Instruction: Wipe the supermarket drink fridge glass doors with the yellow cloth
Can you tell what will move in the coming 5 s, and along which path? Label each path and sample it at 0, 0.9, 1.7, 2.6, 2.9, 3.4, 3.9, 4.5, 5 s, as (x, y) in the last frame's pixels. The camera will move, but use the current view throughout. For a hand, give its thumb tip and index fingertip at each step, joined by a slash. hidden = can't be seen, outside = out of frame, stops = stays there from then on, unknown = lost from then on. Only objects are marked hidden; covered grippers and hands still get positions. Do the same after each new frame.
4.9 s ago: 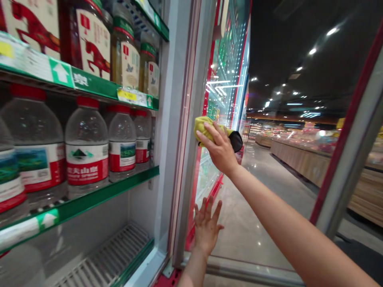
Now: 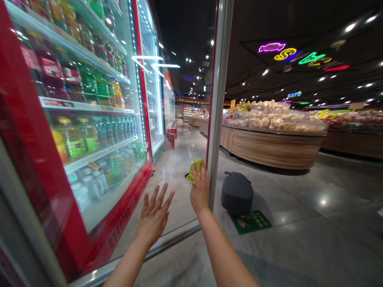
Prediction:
yellow cloth with dark backing: (196, 171) (194, 198) (177, 210) (148, 222) (154, 210) (145, 232) (104, 255) (92, 279) (127, 267)
left hand: (168, 210)/(174, 191) (147, 223)/(160, 204) (114, 237)/(122, 217) (95, 241)/(98, 218) (94, 242)/(100, 217) (95, 242)/(104, 215) (60, 244)/(91, 223) (57, 245)/(78, 221) (61, 247)/(78, 223)
right hand: (199, 184)/(194, 166) (184, 203)/(196, 191) (171, 217)/(167, 203) (137, 236)/(120, 233) (140, 222)/(134, 207) (136, 247)/(123, 236) (80, 286)/(65, 286) outside outside

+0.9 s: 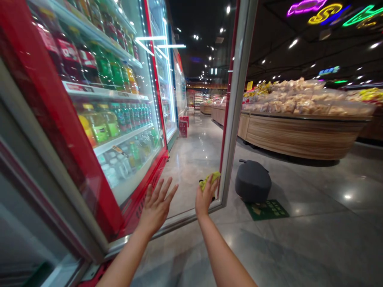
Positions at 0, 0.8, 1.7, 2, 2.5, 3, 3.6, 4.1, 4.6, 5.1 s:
yellow cloth with dark backing: (210, 183) (194, 192) (168, 201) (173, 191) (165, 209) (133, 224) (126, 242) (152, 236) (145, 228) (169, 220)
left hand: (167, 202)/(178, 186) (139, 211)/(145, 195) (125, 213)/(125, 195) (124, 214)/(126, 193) (125, 213)/(129, 192) (97, 213)/(119, 198) (95, 213)/(109, 196) (99, 216)/(109, 197) (93, 218)/(109, 197) (139, 219)/(151, 204)
right hand: (200, 187)/(212, 176) (188, 198)/(185, 185) (159, 212)/(144, 208) (161, 201)/(155, 187) (158, 221)/(147, 211) (117, 246)/(106, 245) (107, 263)/(94, 266) (145, 254)/(127, 262) (135, 246)/(120, 249) (165, 225)/(150, 225)

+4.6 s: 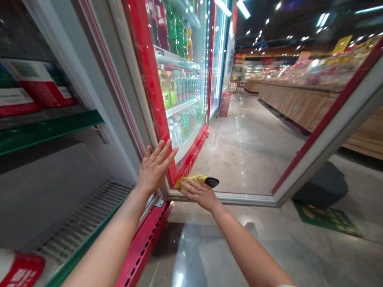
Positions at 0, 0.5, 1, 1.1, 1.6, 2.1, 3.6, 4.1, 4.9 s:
yellow cloth with dark backing: (196, 183) (216, 183) (239, 177) (253, 174) (251, 183) (245, 182) (340, 117) (303, 151) (262, 181)
left hand: (165, 162)/(178, 149) (196, 174)/(209, 164) (212, 173)/(227, 165) (213, 173)/(229, 165) (212, 174)/(229, 166) (188, 175)/(205, 167) (231, 167)/(250, 155) (231, 166)/(251, 156) (214, 173)/(231, 165)
right hand: (189, 192)/(179, 191) (212, 186)/(201, 181) (233, 181)/(228, 170) (246, 179)/(250, 167) (253, 181)/(271, 181) (243, 181)/(256, 177) (333, 130)/(332, 107) (300, 162)/(298, 144) (255, 185)/(264, 173)

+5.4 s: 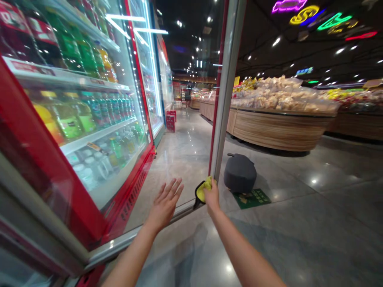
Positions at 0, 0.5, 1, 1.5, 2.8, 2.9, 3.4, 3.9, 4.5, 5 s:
yellow cloth with dark backing: (216, 171) (232, 134) (248, 100) outside hidden hidden hidden hidden hidden hidden
red-framed glass fridge door: (141, 108) (141, 80) outside outside hidden hidden hidden hidden hidden hidden
left hand: (170, 200)/(184, 186) (208, 162)/(221, 143) (248, 95)/(262, 57) outside unknown

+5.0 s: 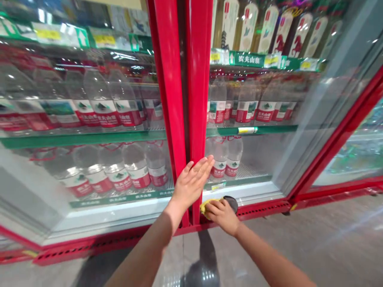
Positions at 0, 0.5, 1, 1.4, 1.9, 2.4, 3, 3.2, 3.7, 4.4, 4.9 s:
yellow cloth with dark backing: (217, 206) (221, 229) (217, 206) (217, 206) (230, 204) (267, 194) (284, 189) (289, 179) (288, 187) (285, 173) (287, 183)
left hand: (201, 178)/(215, 164) (191, 206)/(207, 190) (192, 204)/(205, 188) (194, 211)/(207, 196) (208, 214)/(221, 202) (222, 218)/(234, 210) (250, 202)/(264, 198) (251, 202)/(263, 197) (246, 201)/(256, 195) (226, 201)/(242, 193) (222, 210)/(234, 200)
right hand: (208, 214)/(203, 216) (207, 234)/(207, 238) (214, 219)/(203, 224) (216, 216)/(206, 215) (230, 216)/(220, 214) (264, 204)/(258, 191) (285, 184)/(296, 179) (285, 182)/(300, 176) (279, 185)/(290, 176) (277, 173)/(300, 171) unknown

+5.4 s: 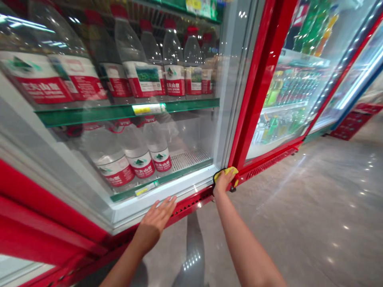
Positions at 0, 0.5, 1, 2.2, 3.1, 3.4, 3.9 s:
yellow cloth with dark backing: (226, 178) (193, 186) (154, 201) hidden (130, 240) (135, 235) (150, 226)
left hand: (162, 217)/(178, 204) (131, 235)/(153, 216) (113, 250)/(129, 227) (8, 260)/(5, 229) outside/(92, 272) outside/(98, 274) outside/(109, 271)
right hand: (216, 169)/(222, 164) (185, 191)/(197, 178) (144, 215)/(135, 203) unknown

